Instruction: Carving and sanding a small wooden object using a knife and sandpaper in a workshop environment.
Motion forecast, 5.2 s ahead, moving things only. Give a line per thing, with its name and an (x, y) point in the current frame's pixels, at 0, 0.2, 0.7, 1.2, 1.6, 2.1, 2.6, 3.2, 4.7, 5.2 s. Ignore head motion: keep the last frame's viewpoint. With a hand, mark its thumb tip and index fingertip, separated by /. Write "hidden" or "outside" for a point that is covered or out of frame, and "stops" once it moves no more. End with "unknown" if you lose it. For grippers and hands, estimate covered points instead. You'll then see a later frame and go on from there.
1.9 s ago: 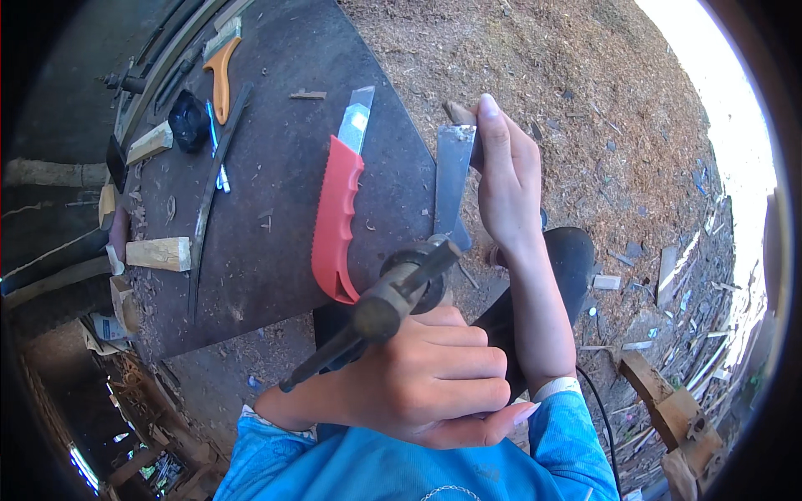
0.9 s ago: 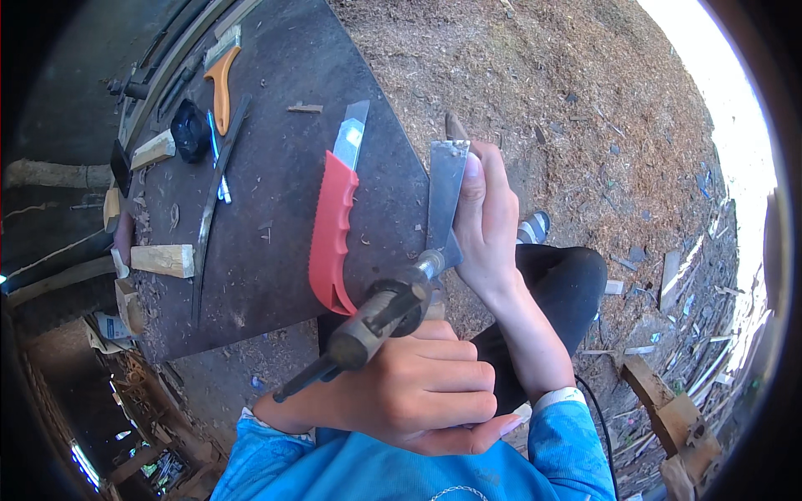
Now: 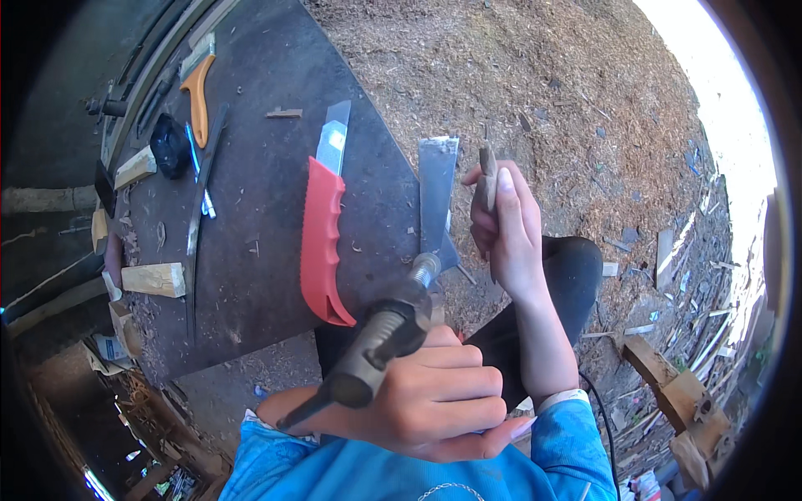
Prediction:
small carved wooden stick: (489, 182) (472, 168) (441, 131) (467, 213) (446, 131) (482, 197) (455, 161) (477, 190) (468, 128) (455, 124)
right hand: (509, 170)/(470, 184) (490, 150)/(455, 164) (469, 144)/(435, 165) (484, 196)/(453, 213) (472, 135)/(438, 157) (501, 182)/(474, 206) (482, 145)/(454, 161) (495, 166)/(482, 149) (495, 97)/(447, 120) (476, 82)/(437, 114)

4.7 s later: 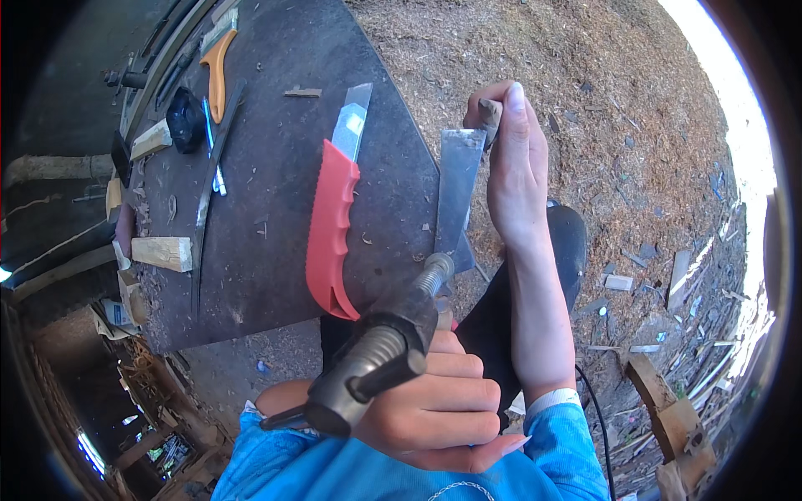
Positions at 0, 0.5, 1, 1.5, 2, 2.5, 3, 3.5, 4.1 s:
small carved wooden stick: (489, 120) (475, 115) (465, 117) (473, 113) (485, 121) (479, 115) (477, 117) (474, 122) (477, 127)
left hand: (510, 428)/(463, 430) (514, 428)/(469, 433) (515, 428)/(468, 431) (512, 421)/(466, 426) (503, 425)/(458, 426) (492, 436)/(455, 432) (495, 443)/(455, 438) (499, 432)/(460, 432) (500, 436)/(458, 433)
right hand: (519, 89)/(467, 110) (500, 72)/(458, 103) (472, 49)/(453, 102) (494, 77)/(446, 133) (513, 133)/(450, 163) (502, 69)/(467, 116) (496, 59)/(475, 101) (509, 88)/(461, 137) (510, 143)/(461, 178)

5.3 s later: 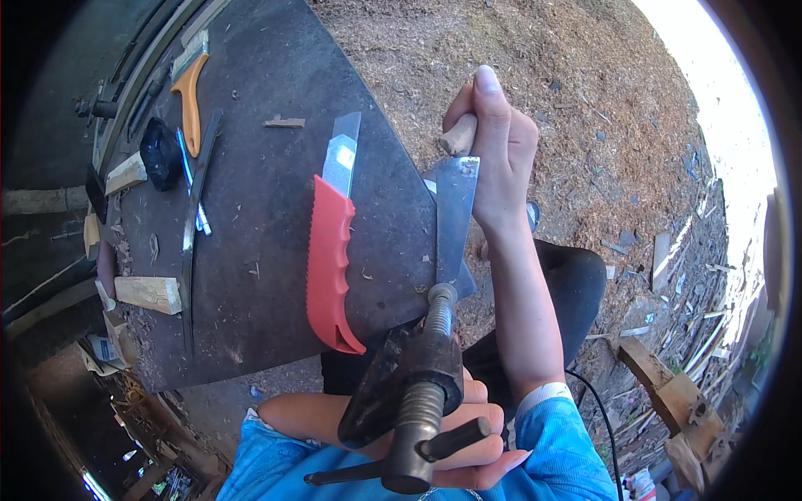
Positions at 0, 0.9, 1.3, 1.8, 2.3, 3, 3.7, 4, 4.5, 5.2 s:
small carved wooden stick: (461, 133) (461, 138) (463, 137) (460, 141) (455, 146) (539, 188) (465, 132) (466, 136) (460, 138) (437, 138)
right hand: (488, 75)/(446, 129) (481, 80)/(480, 136) (483, 77)/(481, 133) (491, 94)/(482, 152) (493, 142)/(442, 194) (523, 153)/(530, 218) (496, 114)/(462, 148) (494, 137)/(461, 166) (492, 138)/(438, 154) (467, 161)/(412, 167)

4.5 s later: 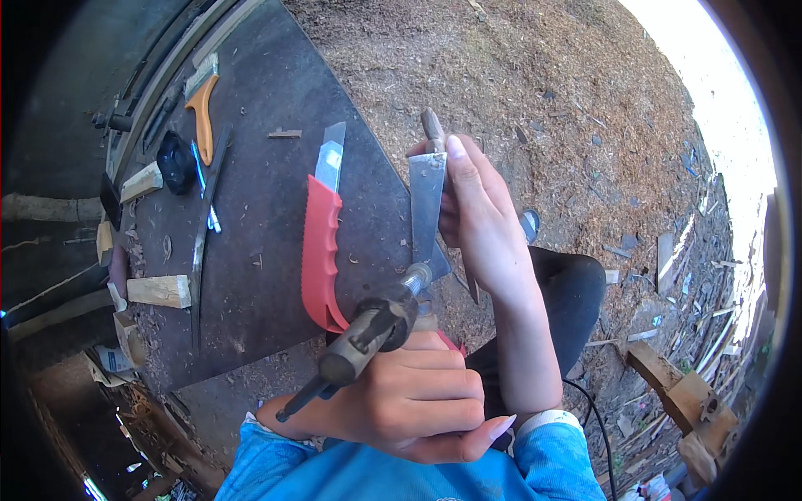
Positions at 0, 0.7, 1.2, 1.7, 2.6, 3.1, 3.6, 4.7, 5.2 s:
small carved wooden stick: (436, 140) (416, 142) (424, 137) (433, 141) (495, 140) (469, 134) (560, 154) (426, 154) (417, 137)
left hand: (498, 416)/(460, 423) (495, 424)/(458, 429) (511, 399)/(490, 400) (490, 306)/(493, 241) (465, 456)/(457, 423) (462, 450)/(463, 438) (464, 463)/(464, 439) (525, 354)/(521, 271) (534, 326)/(519, 238)
right hand: (464, 137)/(419, 157) (442, 159)/(396, 170) (450, 128)/(407, 156) (452, 135)/(436, 171) (486, 149)/(500, 109) (483, 156)/(473, 105) (565, 166)/(558, 124) (458, 126)/(429, 175) (449, 105)/(422, 160)

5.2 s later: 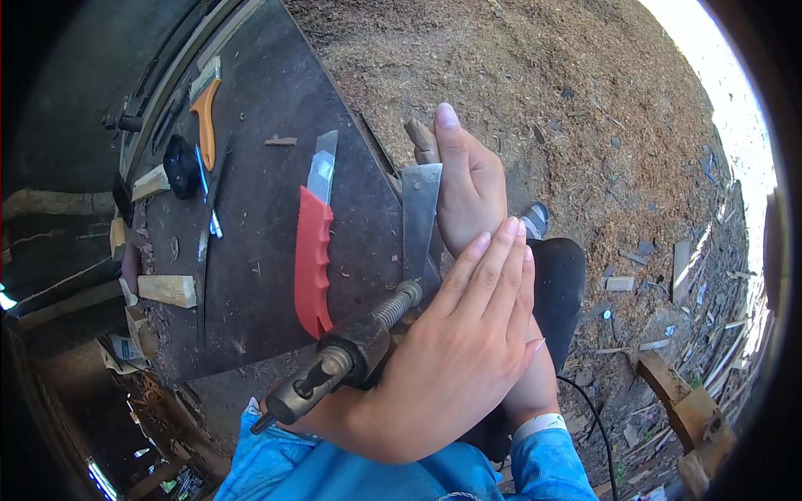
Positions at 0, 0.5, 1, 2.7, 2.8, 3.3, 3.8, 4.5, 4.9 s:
small carved wooden stick: (424, 144) (430, 144) (442, 158) (440, 147) (443, 153) (440, 148) (450, 157) (527, 153) (604, 246)
left hand: (536, 344)/(526, 253) (546, 319)/(533, 227) (550, 314)/(530, 252) (552, 320)/(527, 242) (553, 325)/(530, 246) (553, 323)/(529, 240) (555, 332)/(535, 244) (571, 353)/(592, 302) (569, 415)/(589, 399)
right hand: (456, 110)/(429, 168) (448, 112)/(423, 151) (445, 122)/(423, 156) (448, 129)/(433, 151) (453, 129)/(436, 151) (450, 134)/(437, 153) (457, 119)/(444, 137) (508, 172)/(523, 148) (583, 224)/(612, 203)

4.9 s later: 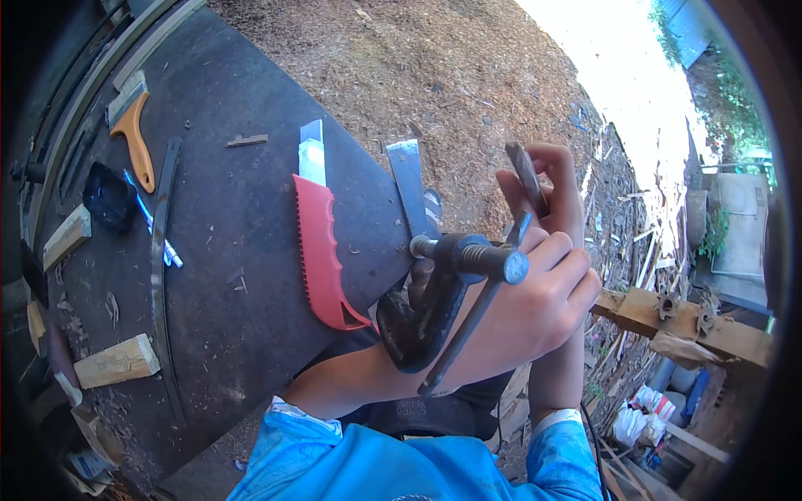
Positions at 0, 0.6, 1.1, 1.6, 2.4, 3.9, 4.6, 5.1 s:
small carved wooden stick: (530, 184) (512, 138) (448, 103) (406, 91) (417, 89) (441, 80) (533, 92) (658, 223)
left hand: (564, 304)/(574, 282) (570, 296)/(570, 281) (563, 308)/(561, 294) (573, 338)/(573, 324) (593, 346)/(593, 330) (601, 316)/(596, 304) (608, 333)/(608, 316) (599, 283)/(617, 266)
right hand: (510, 173)/(527, 153) (491, 139)/(486, 97) (467, 109)/(442, 54) (395, 71)/(402, 60) (410, 72)/(410, 54) (429, 73)/(436, 49) (551, 89)/(510, 52) (678, 233)/(653, 158)

